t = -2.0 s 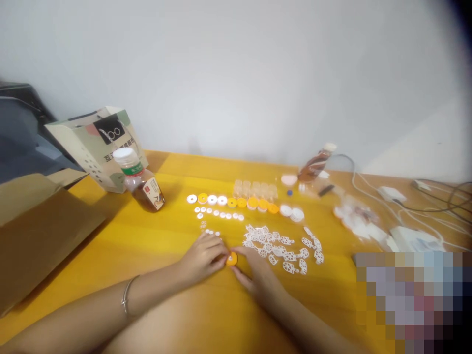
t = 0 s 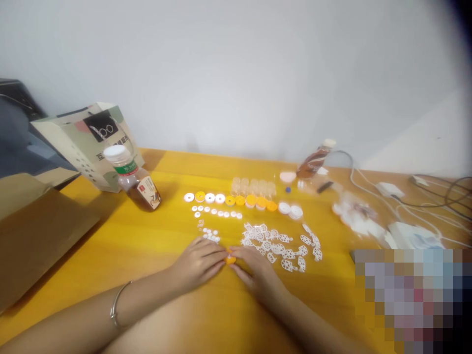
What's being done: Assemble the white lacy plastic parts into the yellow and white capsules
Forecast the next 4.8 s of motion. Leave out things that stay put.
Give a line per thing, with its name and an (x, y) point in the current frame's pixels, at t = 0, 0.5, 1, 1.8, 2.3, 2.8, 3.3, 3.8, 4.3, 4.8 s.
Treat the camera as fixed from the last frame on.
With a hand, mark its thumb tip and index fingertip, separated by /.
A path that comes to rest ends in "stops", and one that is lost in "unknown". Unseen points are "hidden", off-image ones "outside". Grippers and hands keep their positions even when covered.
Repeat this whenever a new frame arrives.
left hand: (222, 262)/(231, 257) (222, 263)/(231, 257) (222, 264)/(231, 258) (222, 266)/(230, 257) (213, 245)/(218, 236) (213, 242)/(215, 240) (228, 264)/(230, 262) (225, 264)/(230, 265) (215, 251)/(223, 248) (216, 254)/(224, 240)

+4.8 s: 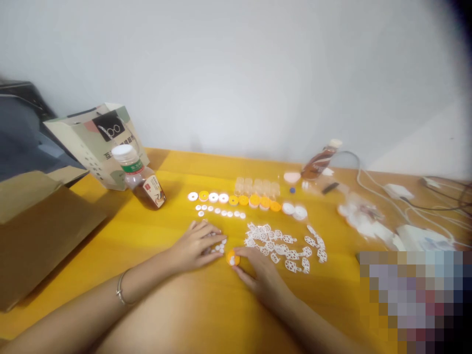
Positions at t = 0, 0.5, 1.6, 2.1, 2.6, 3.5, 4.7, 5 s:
left hand: (220, 253)/(227, 239) (218, 244)/(223, 245) (227, 258)/(230, 259) (226, 260)/(229, 261) (225, 262)/(230, 261) (232, 263)/(235, 261) (283, 213)/(283, 211) (289, 209)/(287, 212)
right hand: (239, 265)/(234, 257) (239, 266)/(234, 258) (236, 270)/(233, 257) (235, 270)/(230, 263) (236, 270)/(229, 266) (237, 271)/(239, 250) (238, 271)/(239, 254) (238, 273)/(238, 256)

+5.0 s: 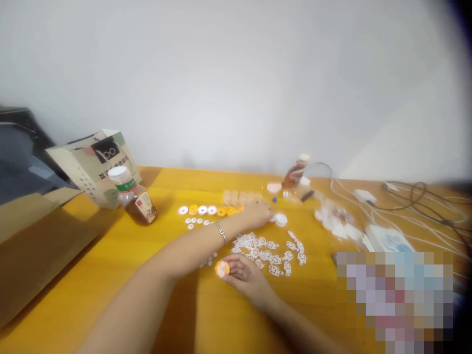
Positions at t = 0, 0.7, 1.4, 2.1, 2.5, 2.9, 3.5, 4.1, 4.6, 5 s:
yellow round capsule base: (223, 268) (224, 266) (228, 258) (230, 263) hidden hidden hidden hidden hidden hidden
white round capsule cap: (272, 217) (218, 235) (217, 250) (224, 262) (224, 264) (224, 267) (223, 269) (222, 279) (225, 285) (228, 289)
pile of white lacy plastic parts: (268, 252) (268, 252) (268, 252) (268, 252) (268, 252) (268, 252) (268, 252) (268, 252) (261, 252) (254, 251)
small white plastic disc: (221, 273) (223, 270) (227, 262) hidden hidden hidden hidden hidden hidden hidden
small white plastic disc: (223, 265) (224, 261) (229, 254) hidden hidden hidden hidden hidden hidden hidden
left hand: (270, 217)/(269, 219) (214, 234)/(218, 228) (213, 254)/(218, 243) (223, 269)/(233, 254) (223, 270)/(233, 255) (223, 273)/(234, 261) (223, 278)/(234, 263) (222, 282)/(232, 273) (221, 288)/(233, 279) (223, 293)/(236, 284)
right hand: (223, 278)/(224, 262) (224, 274)/(225, 259) (229, 267)/(228, 250) (227, 270)/(224, 253) (226, 272)/(224, 254) (228, 273)/(229, 253) (227, 273)/(230, 257) (243, 260)/(244, 256) (284, 235)/(283, 230) (267, 237)/(262, 231)

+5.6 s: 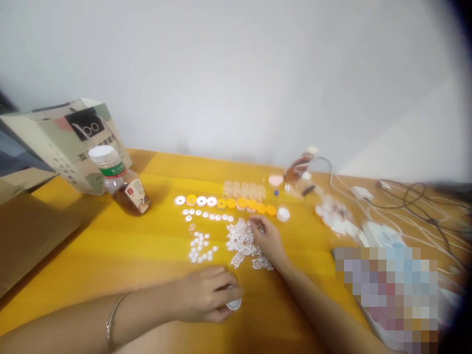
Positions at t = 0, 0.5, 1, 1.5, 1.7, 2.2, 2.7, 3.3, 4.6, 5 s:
pile of white lacy plastic parts: (245, 244) (246, 241) (247, 233) stops
left hand: (231, 307)/(244, 297) (231, 272)/(240, 261) (234, 265)/(239, 263) (230, 256)/(236, 246) (229, 251)/(235, 244) (229, 246)/(228, 246) (231, 243)/(231, 237) (231, 245)/(234, 239) (234, 246)/(235, 242) (235, 247)/(234, 246)
right hand: (251, 223)/(249, 221) (262, 230)/(263, 229) (252, 244)/(252, 240) (246, 244)/(243, 236) (244, 245)/(242, 243) (246, 244)/(246, 245) (242, 245)/(244, 245) (237, 250)/(237, 244) (236, 252)/(244, 244) (236, 253)/(244, 248)

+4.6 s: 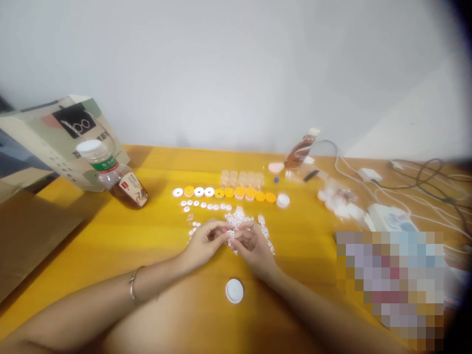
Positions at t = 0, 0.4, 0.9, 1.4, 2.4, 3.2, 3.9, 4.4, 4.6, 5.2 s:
white round capsule cap: (235, 290) (235, 290) (235, 290) (235, 290) (235, 290) (235, 290) (235, 290) (235, 290) (235, 290) (220, 267)
white lacy plastic part: (231, 235) (230, 236) (230, 235) (230, 230) (234, 226) (232, 229) (231, 230) (229, 231) (220, 221) (225, 235)
left hand: (230, 233)/(232, 230) (231, 234)/(231, 234) (229, 232)/(230, 231) (225, 233)/(230, 228) (223, 223)/(221, 223) (230, 231)/(227, 233) (231, 233)/(228, 228) (228, 232)/(225, 230) (220, 221)/(215, 220) (225, 235)/(229, 227)
right hand: (232, 239)/(240, 231) (232, 240)/(240, 235) (236, 237)/(238, 232) (243, 229)/(244, 222) (236, 235)/(239, 222) (234, 237)/(236, 226) (234, 236)/(234, 230) (235, 237)/(234, 230) (233, 280)/(233, 252) (222, 286)/(221, 257)

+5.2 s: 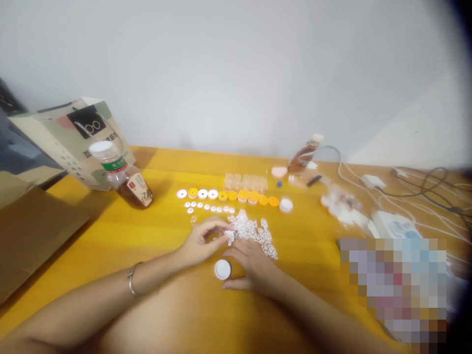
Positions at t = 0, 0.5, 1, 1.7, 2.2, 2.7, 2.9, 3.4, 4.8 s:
white round capsule cap: (223, 269) (227, 255) (229, 256) (237, 240) (238, 239) (233, 251) (230, 269) (226, 284) (216, 267)
white lacy plastic part: (229, 237) (226, 247) (228, 253) (237, 238) (238, 237) (233, 247) hidden hidden hidden
clear plastic capsule cover: (229, 184) (229, 184) (229, 184) (229, 184) (225, 182) (216, 238) (218, 260) (222, 278) (213, 260)
left hand: (229, 237)/(233, 229) (227, 250)/(231, 248) (227, 256)/(229, 258) (230, 201)/(230, 197) (231, 186)/(227, 182) (220, 240)/(219, 227) (223, 266)/(223, 242) (223, 274)/(226, 251) (211, 260)/(222, 236)
right hand: (225, 289)/(224, 259) (228, 263)/(228, 251) (227, 262)/(229, 254) (235, 251)/(235, 236) (235, 250)/(237, 232) (230, 260)/(230, 241) (226, 282)/(225, 259) (222, 291)/(222, 270) (221, 270)/(215, 265)

